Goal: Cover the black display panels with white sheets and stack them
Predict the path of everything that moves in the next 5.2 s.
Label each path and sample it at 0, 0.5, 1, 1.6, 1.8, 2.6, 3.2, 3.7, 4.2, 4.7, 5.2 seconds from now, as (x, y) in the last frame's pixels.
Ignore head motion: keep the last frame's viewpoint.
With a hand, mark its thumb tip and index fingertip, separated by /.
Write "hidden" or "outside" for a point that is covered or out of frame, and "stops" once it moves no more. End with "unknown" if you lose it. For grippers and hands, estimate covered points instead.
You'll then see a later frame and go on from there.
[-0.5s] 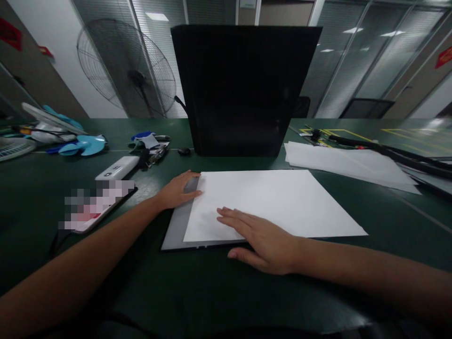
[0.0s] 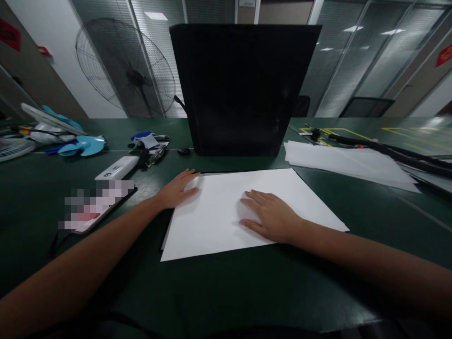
frosted white sheet: (347, 164) (347, 164) (347, 164) (363, 171) (349, 172) (251, 206) (246, 206) (246, 206) hidden hidden hidden
frosted white sheet: hidden hidden hidden hidden hidden (353, 165) (353, 165) (342, 179) (261, 207) (244, 207) (242, 208)
left hand: (200, 190)/(200, 175) (199, 186)/(198, 175) (196, 183)/(195, 175) (193, 184)/(194, 175) (194, 184)/(194, 175) (195, 186)/(194, 174) (188, 187)/(196, 176) (191, 184)/(194, 175) (193, 179)/(194, 174) (194, 178)/(192, 173) (192, 185)/(193, 174)
right hand: (240, 225)/(241, 201) (278, 174)/(294, 175) (302, 167)/(308, 162) (319, 167)/(318, 167) (308, 170)/(308, 168) (243, 238)/(225, 212) (322, 168)/(328, 167) (305, 171)/(308, 170) (245, 236)/(236, 222) (235, 254)/(222, 228) (270, 180)/(265, 169)

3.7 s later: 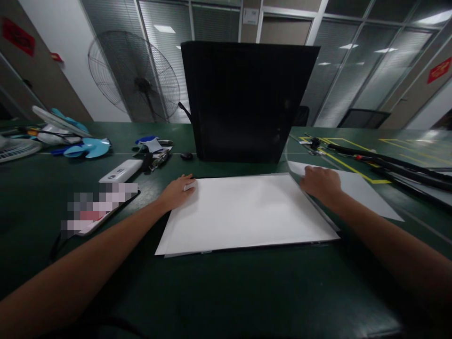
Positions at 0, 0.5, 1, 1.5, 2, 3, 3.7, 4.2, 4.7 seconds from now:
black display panel: hidden hidden hidden hidden hidden (252, 230) (260, 191) (341, 180) (331, 162)
frosted white sheet: (343, 188) (264, 213) (247, 213) (244, 213) (244, 213) (251, 201) (258, 181) hidden hidden
right hand: (305, 179)/(309, 178) (247, 242)/(238, 228) (238, 259)/(224, 234) (271, 187)/(267, 176) (283, 182)/(285, 177) (264, 228)/(256, 221) (287, 187)/(280, 185) (397, 188)/(399, 172) (358, 161)/(354, 154)

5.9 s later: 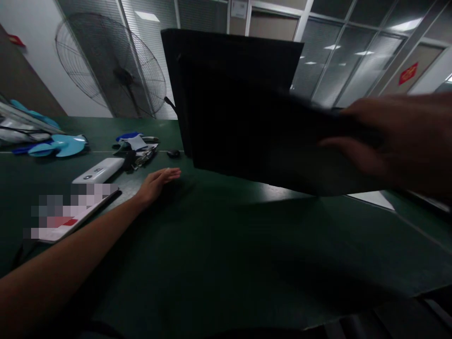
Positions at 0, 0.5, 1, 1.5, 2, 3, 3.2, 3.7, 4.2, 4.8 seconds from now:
black display panel: (272, 137) (218, 214) (219, 207) (219, 207) (219, 207) (219, 207) (219, 207) (219, 207) (219, 207) hidden
frosted white sheet: hidden hidden hidden hidden hidden (324, 186) (324, 186) (332, 184) (252, 201) (225, 208)
frosted white sheet: hidden (324, 176) (324, 176) (325, 175) (334, 168) (229, 206) (223, 205) (221, 207) (221, 207) hidden
left hand: (173, 168)/(179, 171) (171, 172)/(174, 182) (191, 192)/(186, 177) (185, 189)/(183, 174) (185, 189)/(181, 174) (183, 192)/(181, 172) (174, 189)/(179, 173) (179, 189)/(179, 181) (175, 181)/(176, 176) (177, 186)/(177, 175)
right hand: (317, 151)/(320, 143) (223, 268)/(214, 226) (285, 172)/(286, 169) (297, 179)/(285, 175) (302, 175)/(300, 173) (246, 211)/(234, 194) (279, 180)/(280, 166) (299, 175)/(307, 175) (241, 227)/(240, 215) (241, 243)/(227, 212)

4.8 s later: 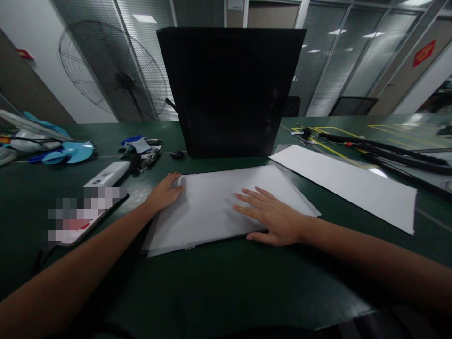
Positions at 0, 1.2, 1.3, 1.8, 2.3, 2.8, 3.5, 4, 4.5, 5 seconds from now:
glossy translucent film: hidden (337, 171) (337, 171) (337, 171) (337, 171) (337, 171) (342, 175) (272, 196) (231, 205) (229, 205)
opaque white sheet: (343, 181) (327, 192) (302, 198) (232, 215) (237, 204) (229, 205) stops
right hand: (248, 242)/(232, 211) (284, 187)/(285, 188) (270, 209)/(267, 209) (240, 258)/(226, 237) (239, 244)/(225, 223) (276, 176)/(270, 165) (309, 159)/(316, 162) (244, 218)/(249, 199) (243, 244)/(231, 213) (247, 244)/(231, 215)

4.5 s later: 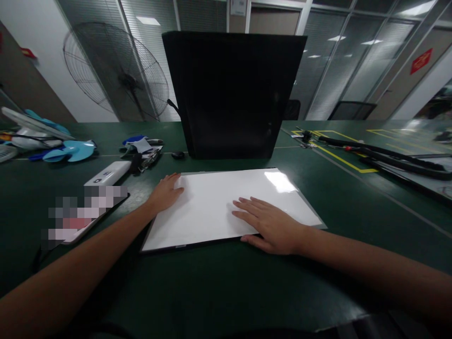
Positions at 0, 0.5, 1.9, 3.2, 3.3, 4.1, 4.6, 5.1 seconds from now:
black display panel: hidden hidden (244, 204) (242, 189) (243, 188) (299, 174) (322, 168) (364, 152)
glossy translucent film: (233, 205) (230, 205) (243, 181) (240, 185) (240, 184) (293, 163) (318, 153) (318, 156)
opaque white sheet: (228, 207) (228, 207) (243, 186) (239, 188) (239, 187) (292, 165) (318, 153) (328, 163)
left hand: (181, 188)/(180, 175) (181, 189)/(182, 179) (175, 189)/(183, 179) (174, 189)/(181, 175) (175, 191)/(182, 175) (187, 187)/(188, 176) stops
right hand: (243, 245)/(232, 214) (247, 245)/(231, 216) (279, 204)/(265, 198) (270, 203)/(263, 198) (271, 201)/(264, 197) unknown

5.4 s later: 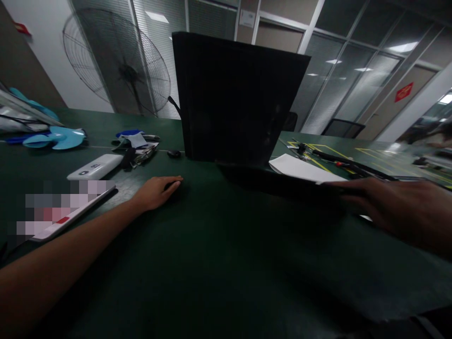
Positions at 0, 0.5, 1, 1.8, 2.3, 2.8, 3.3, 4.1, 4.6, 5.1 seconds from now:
black display panel: (290, 186) (227, 209) (229, 215) stops
glossy translucent film: (314, 173) (314, 173) (330, 188) (243, 210) (221, 213) stops
opaque white sheet: (314, 173) (314, 173) (314, 173) (314, 173) (314, 173) (338, 192) (260, 221) (238, 213) (239, 216) (264, 214)
left hand: (180, 184)/(182, 179) (182, 190)/(187, 182) (186, 191)/(187, 187) (190, 191)/(184, 176) (184, 196)/(187, 182) (189, 184)/(192, 175) unknown
right hand: (350, 206)/(335, 183) (254, 240)/(244, 230) (303, 183)/(303, 183) (227, 251)/(222, 233) (307, 185)/(311, 180) (316, 188)/(319, 190) (253, 243)/(242, 234) (246, 234)/(243, 221) (311, 185)/(315, 179) (312, 191)/(311, 186)

